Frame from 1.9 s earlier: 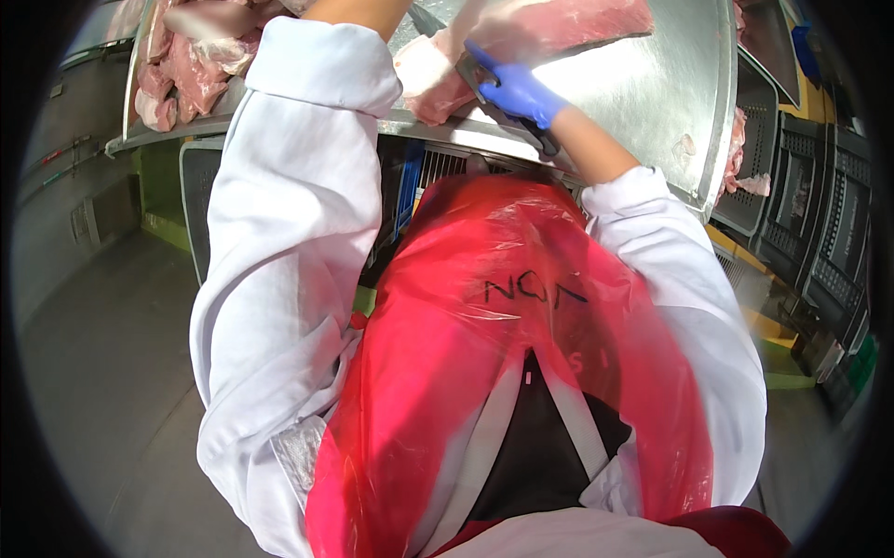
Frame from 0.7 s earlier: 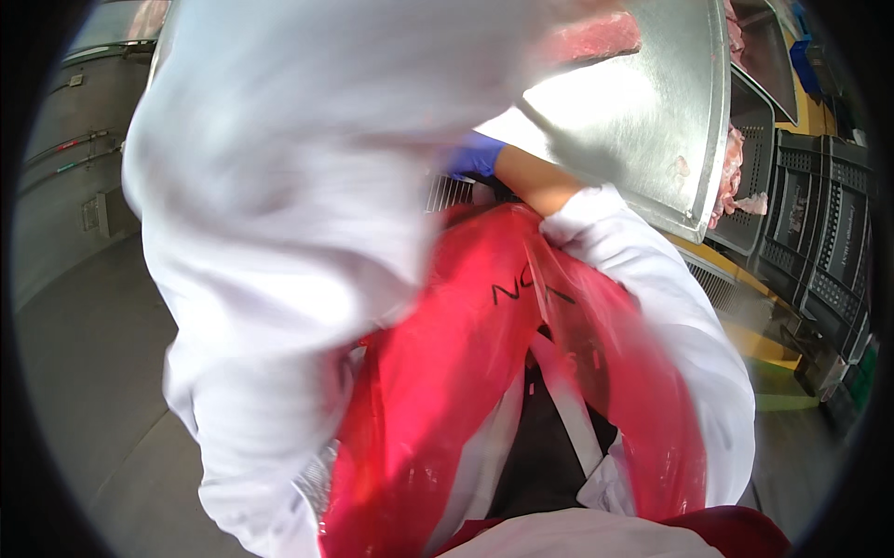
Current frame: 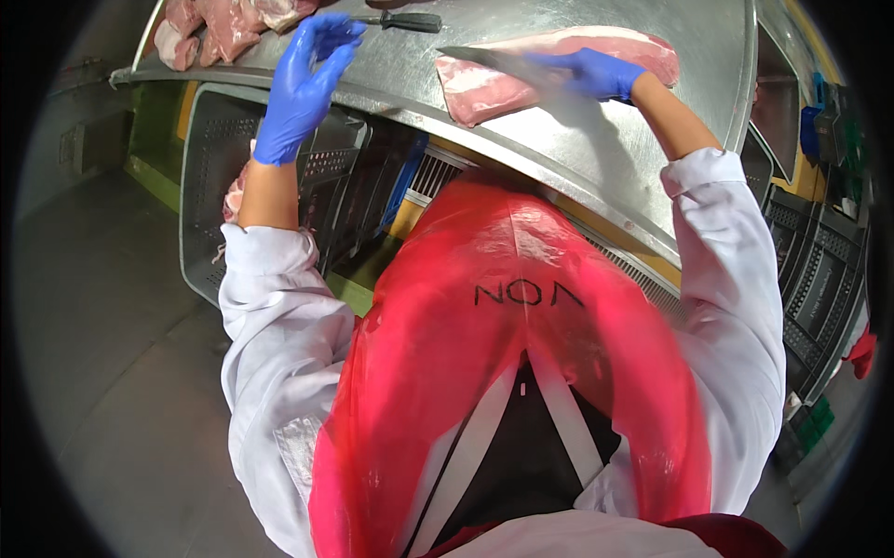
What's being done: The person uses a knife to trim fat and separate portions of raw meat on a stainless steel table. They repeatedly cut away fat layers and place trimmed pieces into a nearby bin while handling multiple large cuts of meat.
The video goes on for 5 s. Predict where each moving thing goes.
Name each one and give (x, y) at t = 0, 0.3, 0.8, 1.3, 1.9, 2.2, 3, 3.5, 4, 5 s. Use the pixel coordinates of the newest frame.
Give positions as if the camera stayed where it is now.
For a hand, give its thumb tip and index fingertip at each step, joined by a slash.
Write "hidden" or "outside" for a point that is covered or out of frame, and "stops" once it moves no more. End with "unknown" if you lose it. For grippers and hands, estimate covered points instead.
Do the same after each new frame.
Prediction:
large black-handled knife: (524, 66) (474, 55) (523, 95) (502, 104) (558, 188) (583, 111) (505, 132) (638, 83) (677, 80) (712, 111)
long pink pork loin: (556, 70) (556, 70) (556, 70) (556, 70) (556, 70) (556, 70) (556, 70) (556, 70) (564, 68) (600, 80)
left hand: (351, 47)/(350, 20) (332, 123)/(328, 106) (333, 152)/(330, 131) (334, 143)/(330, 125) (419, 97)/(408, 87) (470, 101)/(453, 92) (456, 98)/(453, 97) (234, 178)/(227, 166) (513, 119)/(488, 54) (640, 48)/(618, 30)
right hand: (549, 79)/(515, 52) (516, 63)/(476, 39) (560, 119)/(530, 81) (537, 149)/(522, 103) (584, 227)/(578, 174) (583, 151)/(598, 104) (517, 144)/(498, 108) (633, 95)/(645, 61) (686, 91)/(672, 56) (705, 123)/(718, 103)

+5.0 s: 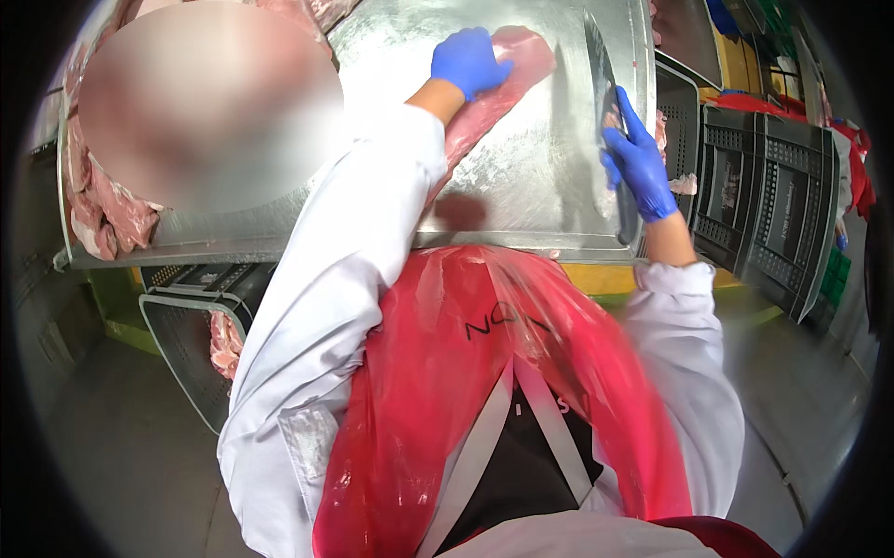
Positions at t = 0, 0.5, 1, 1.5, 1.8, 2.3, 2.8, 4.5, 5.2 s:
large black-handled knife: (610, 112) (513, 64) (491, 101) (476, 122) (466, 140) (487, 125) (442, 156) (374, 251) (547, 54)
long pink pork loin: (482, 105) (436, 128) (436, 128) (436, 128) (436, 128) (436, 128) (436, 128) (436, 128) (430, 115)
thin strip of pork trimming: hidden hidden (464, 60) (445, 63) (422, 67) (396, 123) (413, 104) hidden hidden
left hand: (508, 64)/(478, 48) (479, 46)/(469, 50) (464, 36)/(457, 35) (457, 22)/(453, 34) (428, 7)/(429, 15) (376, 126)/(376, 90) (400, 97)/(404, 82) unknown
right hand: (605, 135)/(616, 94) (514, 67)/(526, 35) (496, 103)/(491, 67) (479, 130)/(472, 90) (470, 148)/(459, 104) (502, 150)/(495, 104) (449, 162)/(436, 122) (397, 254)/(364, 224) (538, 73)/(545, 52)

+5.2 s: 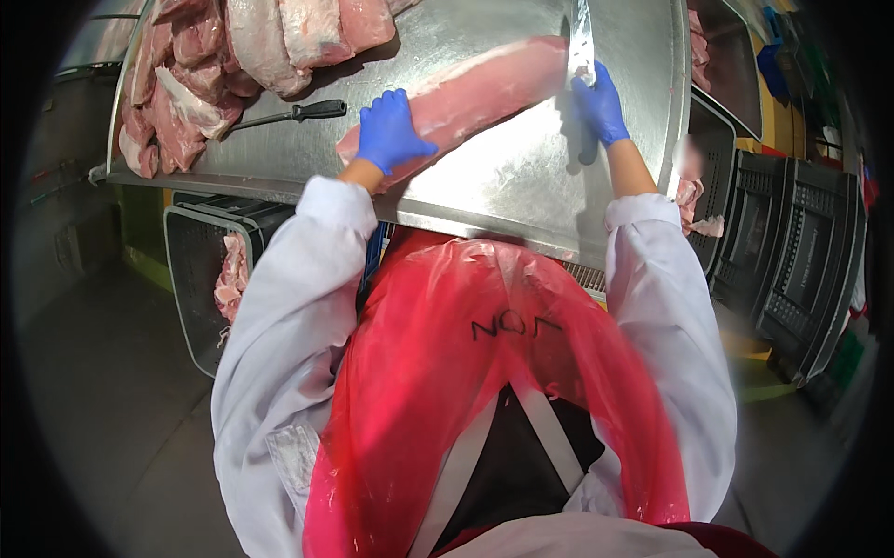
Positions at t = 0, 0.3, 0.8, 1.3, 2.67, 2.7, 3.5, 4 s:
large black-handled knife: (583, 63) (572, 39) (570, 88) (572, 159) (578, 93) (569, 78) (529, 122) (543, 61)
long pink pork loin: (468, 100) (466, 109) (474, 117) (479, 122) (491, 105) stops
long curved strip of pork fat: hidden hidden hidden hidden hidden hidden (447, 35) (479, 74)
left hand: (431, 146)/(402, 103) (437, 157)/(413, 116) (441, 160)/(418, 117) (446, 169)/(420, 127) (507, 47)/(497, 46) (508, 47)/(497, 45) (416, 48)/(406, 42) (458, 78)/(477, 65)
right hand: (572, 78)/(581, 62) (568, 49)/(575, 16) (572, 105)/(576, 69) (585, 200)/(582, 153) (574, 110)/(594, 84) (565, 97)/(584, 73) (532, 143)/(534, 102) (543, 80)/(557, 52)

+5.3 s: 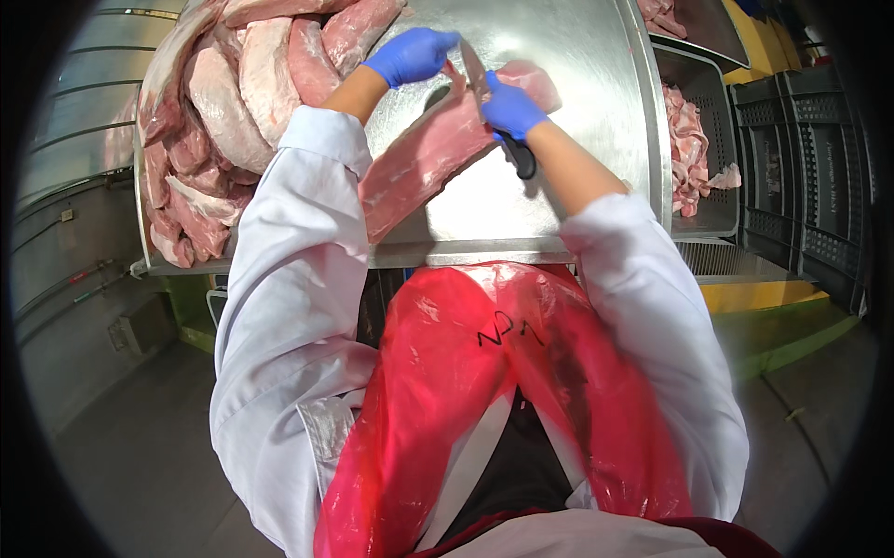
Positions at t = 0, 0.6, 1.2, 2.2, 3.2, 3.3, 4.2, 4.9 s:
large black-handled knife: (479, 84) (516, 96) (480, 131) (431, 179) (491, 103) (493, 101) (454, 158) (450, 161)
long pink pork loin: (444, 142) (444, 142) (444, 142) (444, 142) (444, 142) (444, 142) (431, 151) (424, 138)
long curved strip of pork fat: (454, 73) (453, 69) (451, 83) (411, 143) (271, 373) hidden hidden hidden
left hand: (437, 54)/(440, 50) (463, 89)/(455, 68) (456, 90)/(441, 81) (430, 65)/(420, 60) (242, 406)/(233, 410) (278, 340)/(248, 339) (412, 188)/(405, 166) (407, 176)/(396, 144)
right hand: (488, 99)/(490, 64) (516, 111)/(530, 76) (487, 138)/(480, 104) (457, 203)/(437, 164) (496, 131)/(493, 103) (500, 130)/(499, 101) (475, 178)/(479, 171) (462, 176)/(471, 170)

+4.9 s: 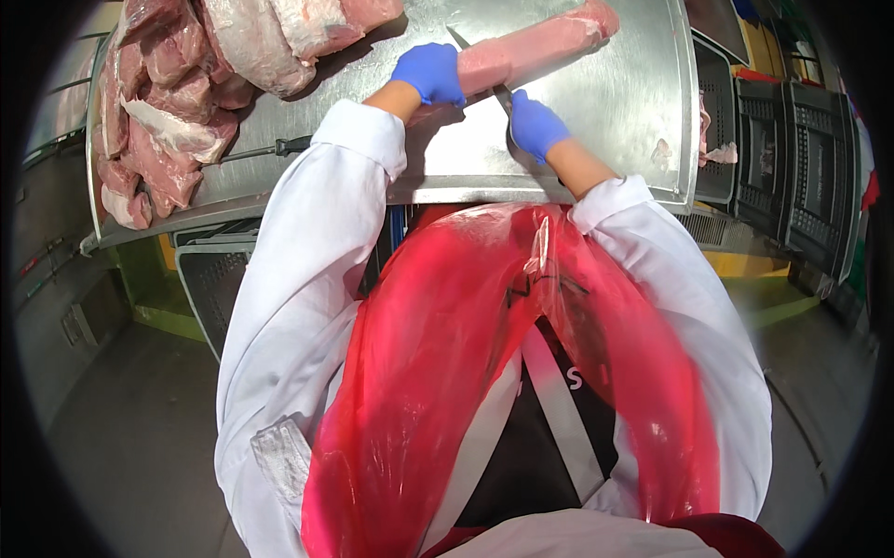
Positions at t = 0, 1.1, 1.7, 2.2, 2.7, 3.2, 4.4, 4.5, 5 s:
large black-handled knife: (501, 93) (680, 190) (706, 180) (704, 187) (695, 162) (675, 109) (588, 38) (591, 45) (653, 91)
long pink pork loin: (496, 61) (530, 37) (773, 5) hidden hidden hidden hidden hidden hidden
thick pork loin with fat cap: outside outside outside outside (458, 7) (567, 103) (597, 77) stops
left hand: (459, 100)/(446, 66) (533, 55)/(517, 16) outside outside (478, 44)/(480, 5) (588, 134)/(581, 92) (439, 20)/(430, 11) (447, 18)/(439, 10) (573, 69)/(565, 75)
right hand: (515, 111)/(521, 106) (671, 228)/(674, 225) (694, 218)/(695, 216) (692, 226)/(695, 227) (688, 202)/(690, 203) (672, 139)/(673, 130) (605, 70)/(597, 32) (605, 82)/(602, 44) (654, 122)/(661, 76)

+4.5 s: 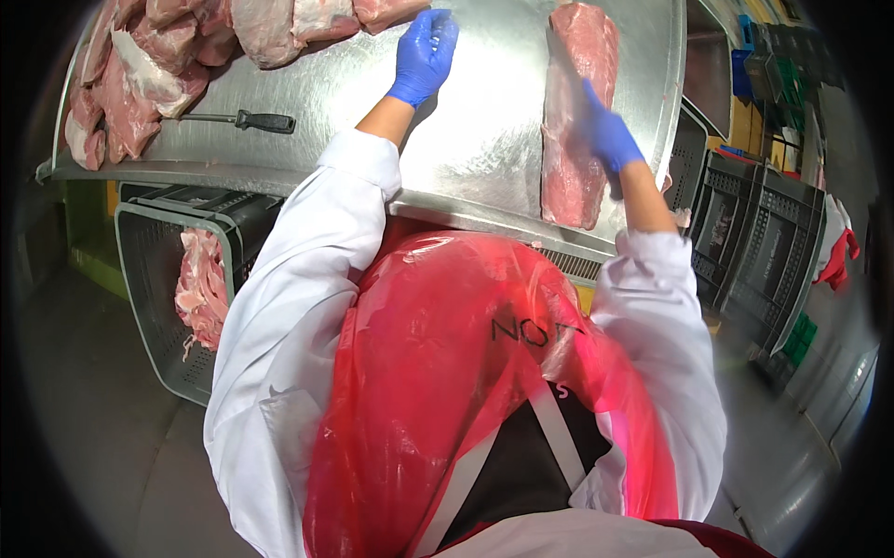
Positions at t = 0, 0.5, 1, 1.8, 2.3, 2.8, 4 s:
large black-handled knife: (576, 86) (624, 145) (561, 122) (565, 176) (545, 197) (568, 121) (673, 120)
thick pork loin with fat cap: (577, 119) (577, 119) (577, 119) (577, 119) (577, 119) (577, 119) (556, 118)
ragged strip of pork trimming: hidden hidden (538, 100) (537, 118) (548, 157) (180, 305) hidden
left hand: (443, 27)/(437, 17) (550, 106)/(540, 109) (538, 94)/(534, 99) (537, 93)/(532, 98) (546, 122)/(542, 116) (170, 346)/(160, 354) (562, 93)/(558, 48)
right hand: (579, 125)/(587, 88) (617, 174)/(636, 132) (568, 143)/(567, 101) (572, 200)/(568, 159) (563, 225)/(553, 184) (563, 153)/(578, 115) (664, 131)/(683, 115)

